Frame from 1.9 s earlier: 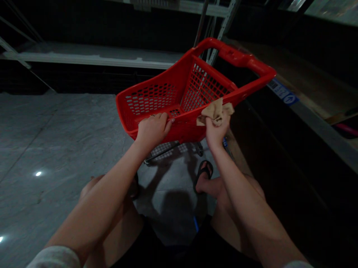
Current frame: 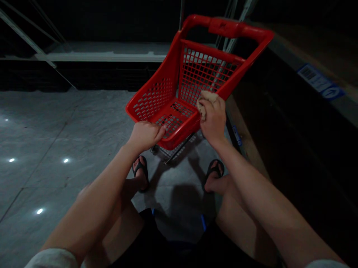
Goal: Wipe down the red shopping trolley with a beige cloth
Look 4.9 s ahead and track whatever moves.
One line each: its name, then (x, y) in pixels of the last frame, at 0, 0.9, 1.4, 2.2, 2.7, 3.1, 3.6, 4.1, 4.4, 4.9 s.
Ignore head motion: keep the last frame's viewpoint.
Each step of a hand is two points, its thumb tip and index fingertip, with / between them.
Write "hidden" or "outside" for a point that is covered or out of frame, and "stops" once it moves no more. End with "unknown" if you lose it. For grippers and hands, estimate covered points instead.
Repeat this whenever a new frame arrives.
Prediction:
beige cloth: (206, 103) (199, 122) (216, 106) (211, 117) (200, 125) (214, 116) (191, 128) (212, 124) (197, 126) (192, 130)
left hand: (165, 127)/(156, 134) (166, 125)/(157, 132) (172, 126)/(162, 132) (186, 125)/(174, 129) (182, 126)/(175, 130) (181, 126)/(172, 131) (176, 123)/(168, 128) (173, 122)/(168, 127) (171, 119)/(167, 127) (182, 128)/(175, 135)
right hand: (201, 109)/(197, 101) (192, 128)/(188, 128) (208, 116)/(202, 103) (204, 121)/(200, 114) (196, 130)/(190, 120) (211, 122)/(206, 114) (193, 138)/(182, 126) (212, 131)/(207, 121) (198, 130)/(191, 123) (193, 134)/(188, 128)

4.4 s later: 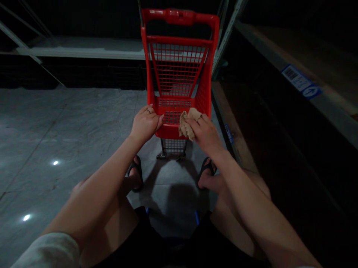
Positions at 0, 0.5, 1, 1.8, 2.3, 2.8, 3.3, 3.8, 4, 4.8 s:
red shopping trolley: (178, 84) (178, 87) (180, 86) (161, 85) (150, 88) (143, 88) (141, 91) (140, 90) stops
beige cloth: (189, 123) (184, 128) (224, 120) (194, 130) (208, 117) (197, 120) (212, 120) (221, 102) (221, 99) (204, 127)
left hand: (163, 116)/(160, 125) (175, 125)/(168, 132) (175, 113)/(174, 117) (179, 116)/(177, 120) (160, 102)/(159, 107) (159, 105)/(160, 110) (165, 108)/(163, 114) (161, 110)/(160, 116) (161, 110)/(160, 116) (161, 107)/(160, 116)
right hand: (190, 127)/(183, 120) (185, 131)/(180, 125) (225, 127)/(217, 118) (195, 138)/(187, 128) (208, 121)/(202, 116) (196, 126)/(189, 116) (210, 128)/(206, 117) (217, 107)/(219, 102) (216, 100)/(218, 97) (200, 132)/(200, 125)

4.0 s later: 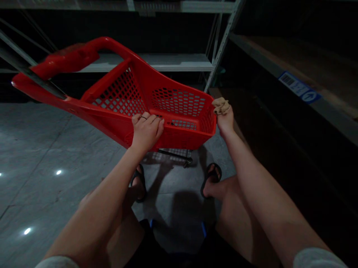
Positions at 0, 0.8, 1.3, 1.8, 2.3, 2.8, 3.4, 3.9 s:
beige cloth: (220, 106) (205, 136) (197, 133) (200, 148) (202, 139) (201, 131) (181, 147) (182, 144)
left hand: (162, 121)/(162, 126) (162, 118)/(161, 126) (170, 120)/(167, 126) (169, 118)/(167, 125) (170, 117)/(168, 124) (170, 118)/(169, 123) (173, 120)/(172, 124) (174, 128)/(175, 127)
right hand: (216, 108)/(217, 105) (202, 140)/(201, 133) (194, 133)/(195, 132) (203, 149)/(200, 144) (203, 140)/(202, 136) (200, 135)/(199, 132) (183, 149)/(177, 145) (180, 145)/(178, 144)

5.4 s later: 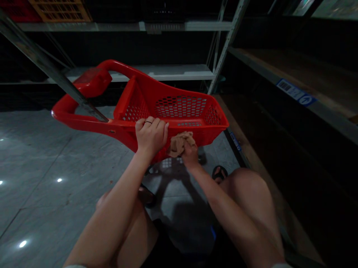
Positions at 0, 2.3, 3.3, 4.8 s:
red shopping trolley: (157, 114) (189, 138) (190, 132) (204, 144)
beige cloth: (181, 144) (180, 170) (168, 173) (189, 170)
left hand: (167, 124)/(164, 129) (156, 157)/(167, 140) (149, 138)/(139, 145) (172, 156)/(164, 159)
right hand: (181, 147)/(177, 142) (177, 165)/(178, 158) (173, 174)/(168, 171) (180, 180)/(175, 172)

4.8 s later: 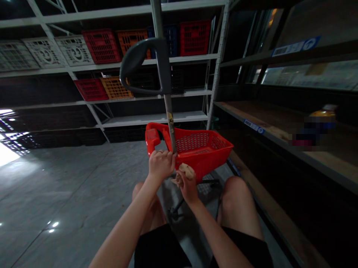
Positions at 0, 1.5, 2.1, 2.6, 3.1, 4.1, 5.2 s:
red shopping trolley: (189, 150) (191, 149) (191, 151) (190, 151) (187, 151) (182, 149) (181, 151)
beige cloth: (186, 172) hidden (192, 183) (200, 175) (201, 179) (183, 152) (213, 147)
left hand: (174, 155)/(170, 159) (178, 155)/(173, 161) (179, 154)/(174, 160) (179, 154)/(174, 160) (180, 153)/(176, 159) (167, 149)/(168, 160) (171, 142)/(172, 145)

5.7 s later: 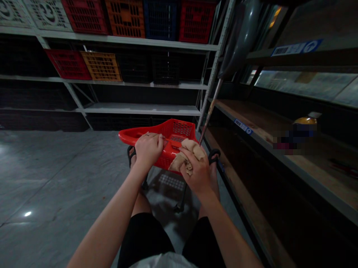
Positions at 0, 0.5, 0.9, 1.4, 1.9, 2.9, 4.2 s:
red shopping trolley: (167, 145) (169, 145) (166, 147) (165, 145) (168, 147) (169, 149) (177, 148)
beige cloth: (187, 155) (212, 147) (199, 150) (175, 150) (208, 138) (215, 143) (221, 134)
left hand: (160, 135)/(161, 140) (165, 137)/(164, 141) (169, 137)/(168, 142) (148, 134)/(144, 144) (148, 134)/(145, 144) (157, 139)/(154, 148) (166, 148)/(164, 160)
right hand: (184, 163)/(179, 148) (207, 154)/(201, 146) (197, 161)/(187, 146) (172, 154)/(168, 142) (215, 138)/(211, 134) (212, 148)/(207, 140) (218, 139)/(212, 133)

